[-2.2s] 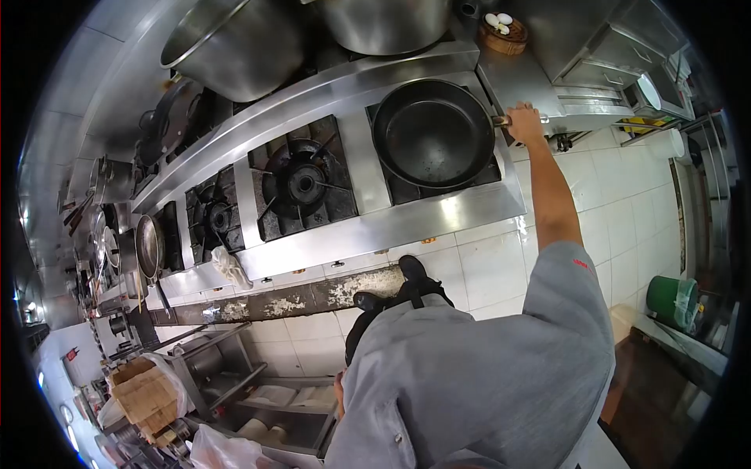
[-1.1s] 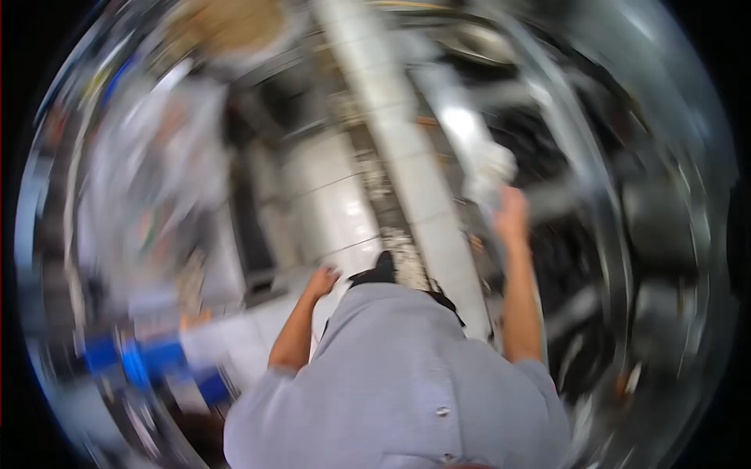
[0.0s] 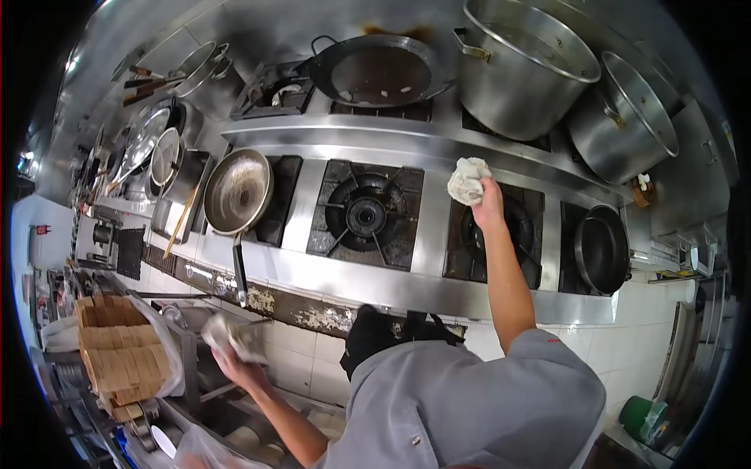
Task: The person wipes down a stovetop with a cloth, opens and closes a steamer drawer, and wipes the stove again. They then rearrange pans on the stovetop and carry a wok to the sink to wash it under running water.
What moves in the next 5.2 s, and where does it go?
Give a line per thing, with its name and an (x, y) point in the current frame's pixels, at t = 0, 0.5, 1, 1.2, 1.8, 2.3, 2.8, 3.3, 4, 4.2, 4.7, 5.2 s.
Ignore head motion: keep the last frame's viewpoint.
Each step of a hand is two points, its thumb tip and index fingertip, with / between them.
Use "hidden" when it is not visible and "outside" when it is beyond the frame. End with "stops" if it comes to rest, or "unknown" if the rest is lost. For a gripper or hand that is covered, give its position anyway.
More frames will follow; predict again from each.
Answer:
large black two-handled wok: (378, 73) (378, 73) (375, 76) (376, 76) (373, 94) (431, 185) (539, 289) (588, 301) (599, 304) (599, 306) (598, 310) (595, 312)
white cloth: (468, 181) (465, 111) (453, 95) (452, 92) (460, 120) (534, 233) (598, 351) (624, 362) (633, 352) stops
greyish-white stained cloth: (232, 338) (279, 64) (320, 40) (321, 40) (305, 49) (333, 99) (489, 189) (576, 217) (590, 228) (592, 230) (588, 232) (581, 224)
left hand: (226, 346)/(221, 334) (272, 60)/(278, 62) (319, 32)/(324, 40) (322, 35)/(322, 43) (305, 47)/(308, 52) (334, 95)/(341, 99) (492, 186)/(488, 191) (581, 217)/(576, 215) (598, 227)/(590, 227) (598, 229)/(589, 232) (595, 229)/(585, 234) (587, 221)/(580, 222)
right hand: (478, 178)/(473, 164) (469, 103)/(469, 96) (452, 84)/(451, 85) (448, 80)/(448, 78) (460, 110)/(460, 106) (540, 231)/(540, 221) (604, 353)/(606, 342) (629, 362)/(631, 355) (639, 351)/(638, 344) stops

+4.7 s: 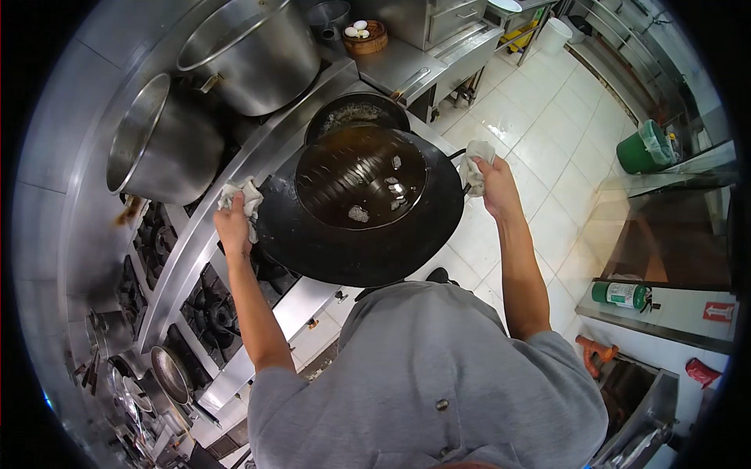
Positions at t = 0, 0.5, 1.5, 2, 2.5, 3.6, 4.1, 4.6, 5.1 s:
large black two-handled wok: (359, 206) (366, 209) (376, 201) (383, 194) (415, 171) (598, 83) (602, 52) outside outside
white cloth: (475, 164) (481, 165) (486, 155) (490, 146) (486, 136) (635, 110) (638, 79) (603, 15) outside
greyish-white stained cloth: (242, 200) (242, 198) (244, 201) (243, 202) (268, 192) (561, 57) (572, 30) outside outside
left hand: (240, 194)/(247, 202) (238, 193)/(243, 196) (240, 188)/(243, 198) (240, 186)/(243, 196) (273, 185)/(271, 184) (565, 59)/(560, 53) (573, 30)/(569, 26) outside outside
right hand: (476, 157)/(468, 153) (481, 156)/(472, 153) (490, 139)/(478, 137) (494, 131)/(483, 132) (483, 137)/(480, 122) (639, 103)/(635, 102) (640, 74)/(639, 74) (603, 11)/(602, 12) outside

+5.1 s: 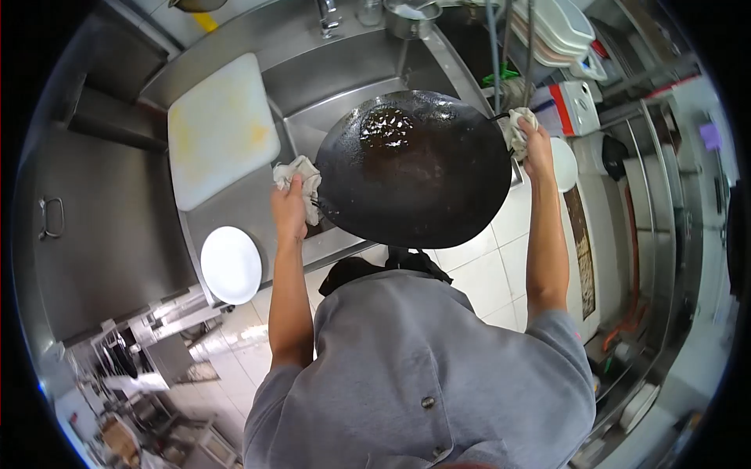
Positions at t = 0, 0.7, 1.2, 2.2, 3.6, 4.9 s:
large black two-handled wok: (413, 169) (387, 145) (364, 147) (352, 145) hidden hidden
white cloth: (519, 130) (445, 70) (407, 91) hidden hidden hidden
greyish-white stained cloth: (298, 183) (334, 205) (322, 220) (318, 282) (345, 421) (178, 459)
left hand: (296, 175)/(301, 172) (321, 182)/(330, 183) (318, 202)/(323, 203) (298, 288)/(292, 280) (310, 439)/(313, 435) (161, 457)/(162, 459)
right hand: (521, 121)/(515, 116) (437, 62)/(439, 66) (400, 86)/(402, 85) (384, 70)/(375, 55) (198, 419)/(195, 417) (148, 422)/(146, 418)

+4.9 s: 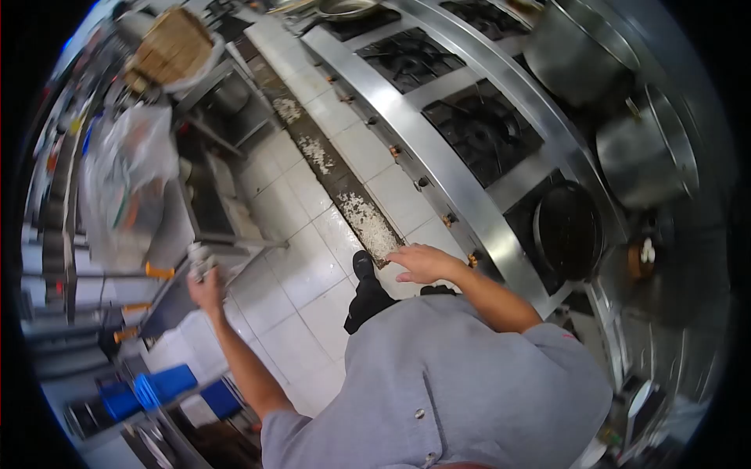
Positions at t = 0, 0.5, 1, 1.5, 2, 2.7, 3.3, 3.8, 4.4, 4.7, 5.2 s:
greyish-white stained cloth: (202, 263) (164, 245) (164, 238) stops
worn silver frying pan with black handle: (346, 7) (346, 7) (346, 7) (346, 7) (346, 7) (347, 1) (345, 1) (263, 67) (318, 120) (355, 112) hidden
left hand: (215, 267)/(204, 264) (175, 203)/(163, 196) (265, 198)/(262, 188) (284, 112)/(285, 113) (296, 91)/(297, 94) (312, 18)/(309, 21) (312, 24)/(310, 26) (265, 102)/(265, 103) (310, 145)/(309, 148) (336, 137)/(336, 137) (359, 161)/(362, 157)
right hand: (398, 278)/(390, 257) (363, 236)/(368, 226) (363, 183)/(365, 182) (355, 106)/(358, 103) (339, 73)/(343, 80) (337, 69)/(345, 70) (346, 105)/(354, 106) (358, 172)/(365, 172) (372, 142)/(378, 146) (356, 131)/(364, 136) (337, 178)/(345, 180)

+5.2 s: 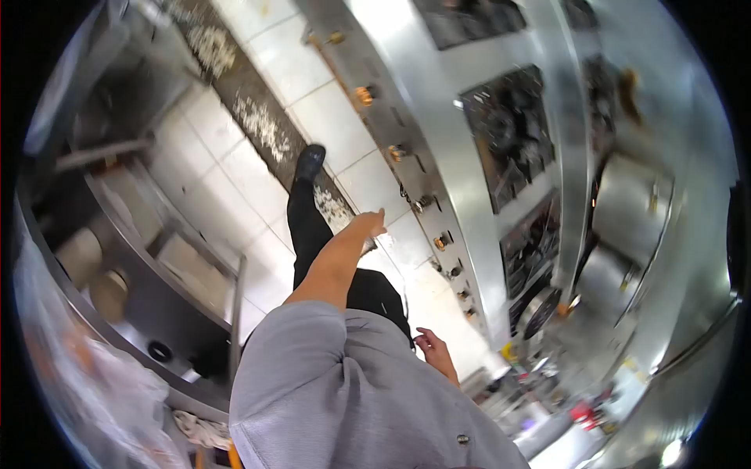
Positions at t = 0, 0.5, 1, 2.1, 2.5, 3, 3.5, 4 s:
left hand: (384, 230)/(380, 211) (332, 266)/(324, 264) (428, 314)/(427, 308) (491, 381)/(490, 377) (521, 386)/(520, 384) (541, 384)/(540, 381) (555, 357)/(553, 357) (568, 350)/(566, 351)
right hand: (420, 339)/(420, 330) (381, 386)/(382, 382) (429, 402)/(432, 397) (428, 388)/(426, 385) (480, 393)/(479, 392) (464, 393)/(462, 391) (488, 392)/(486, 391) (538, 384)/(537, 382)

